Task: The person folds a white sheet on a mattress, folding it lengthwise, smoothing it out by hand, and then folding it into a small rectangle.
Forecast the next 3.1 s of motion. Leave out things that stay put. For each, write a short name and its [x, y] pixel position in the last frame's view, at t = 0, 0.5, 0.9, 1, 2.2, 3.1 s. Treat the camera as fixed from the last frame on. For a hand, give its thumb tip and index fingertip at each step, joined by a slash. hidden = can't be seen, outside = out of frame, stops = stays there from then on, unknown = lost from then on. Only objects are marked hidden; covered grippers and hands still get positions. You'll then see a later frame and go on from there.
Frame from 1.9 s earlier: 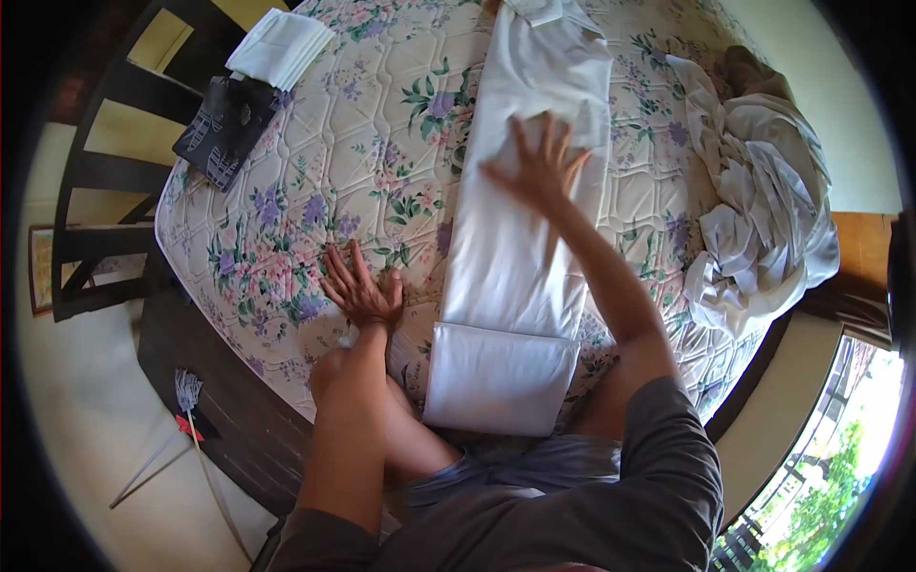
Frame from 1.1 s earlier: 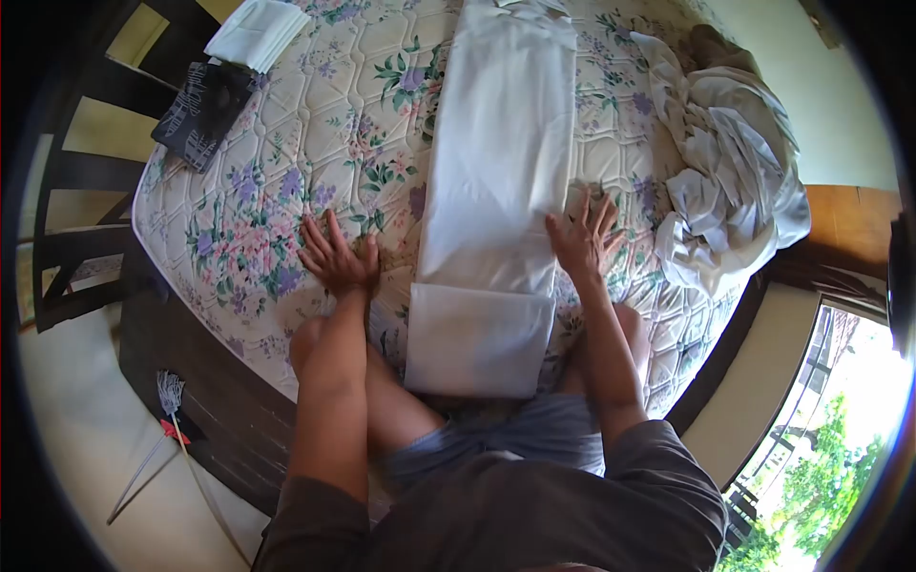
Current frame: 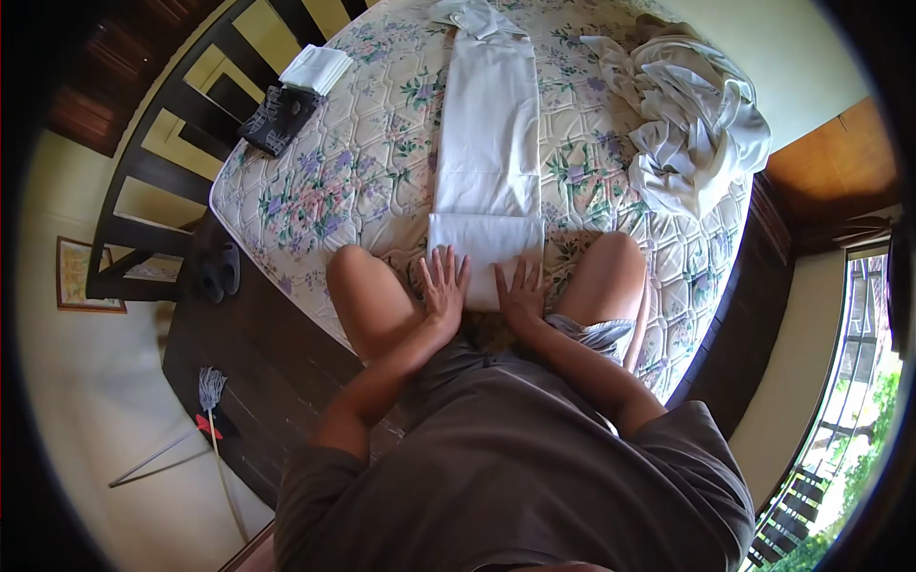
white sheet: [488, 169] [488, 166] [490, 136] [490, 127] [489, 181] [490, 148]
left hand: [452, 283]/[460, 256] [435, 294]/[437, 278] [439, 184]/[432, 181] [441, 198]/[430, 194] [422, 306]/[427, 286] [448, 216]/[423, 200]
right hand: [511, 295]/[503, 265] [538, 299]/[537, 286] [551, 176]/[553, 177] [538, 199]/[548, 192] [560, 307]/[549, 284] [529, 222]/[552, 205]

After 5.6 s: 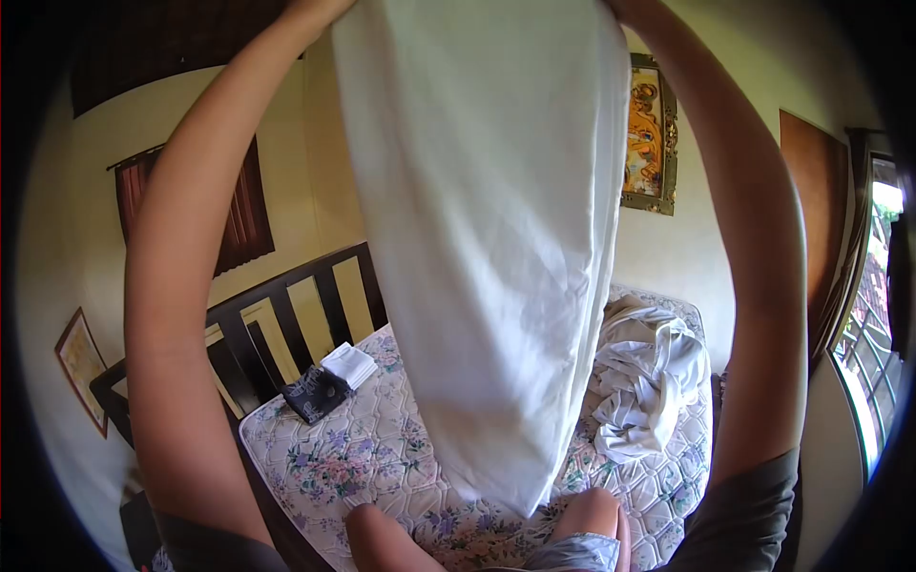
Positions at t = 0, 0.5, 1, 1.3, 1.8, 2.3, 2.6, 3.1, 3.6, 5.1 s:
white sheet: hidden hidden hidden hidden [474, 419] [477, 461] [477, 441] [475, 429] [471, 438] [474, 465]

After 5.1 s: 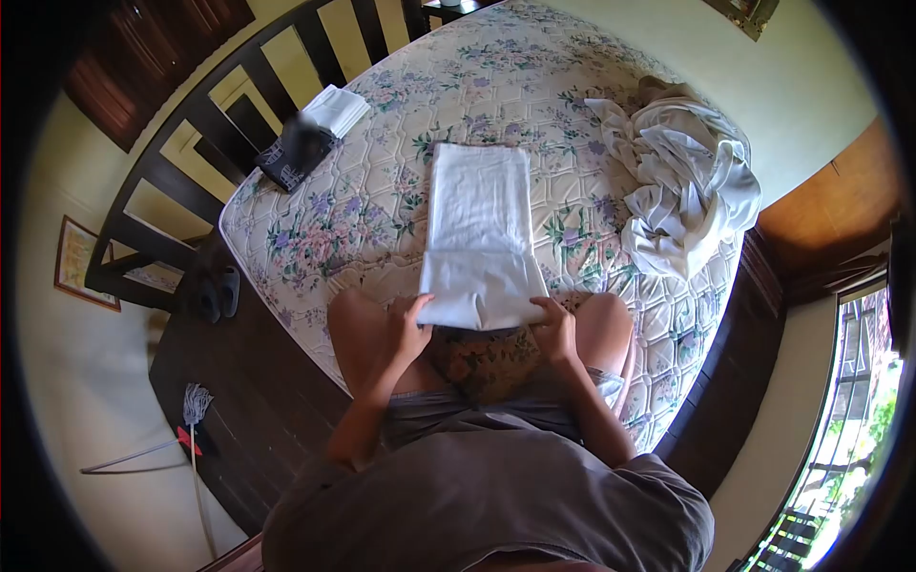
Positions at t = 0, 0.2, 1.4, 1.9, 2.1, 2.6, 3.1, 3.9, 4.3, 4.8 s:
white sheet: [481, 240] [481, 251] [481, 283] [483, 253] [484, 172] [483, 237] [480, 250] stops
left hand: [431, 319]/[432, 297] [427, 320]/[430, 303] [447, 282]/[418, 269] [445, 224]/[424, 183] [445, 197]/[413, 143] [444, 283]/[440, 250] [444, 315]/[441, 305] [440, 289]/[427, 284] [442, 283]/[413, 264] [439, 274]/[419, 264]
right hand: [533, 323]/[536, 300] [543, 327]/[544, 305] [522, 292]/[548, 269] [525, 229]/[535, 204] [532, 205]/[557, 161] [526, 287]/[536, 248] [522, 310]/[529, 295] [510, 296]/[521, 294] [517, 280]/[546, 270] [515, 279]/[545, 270]

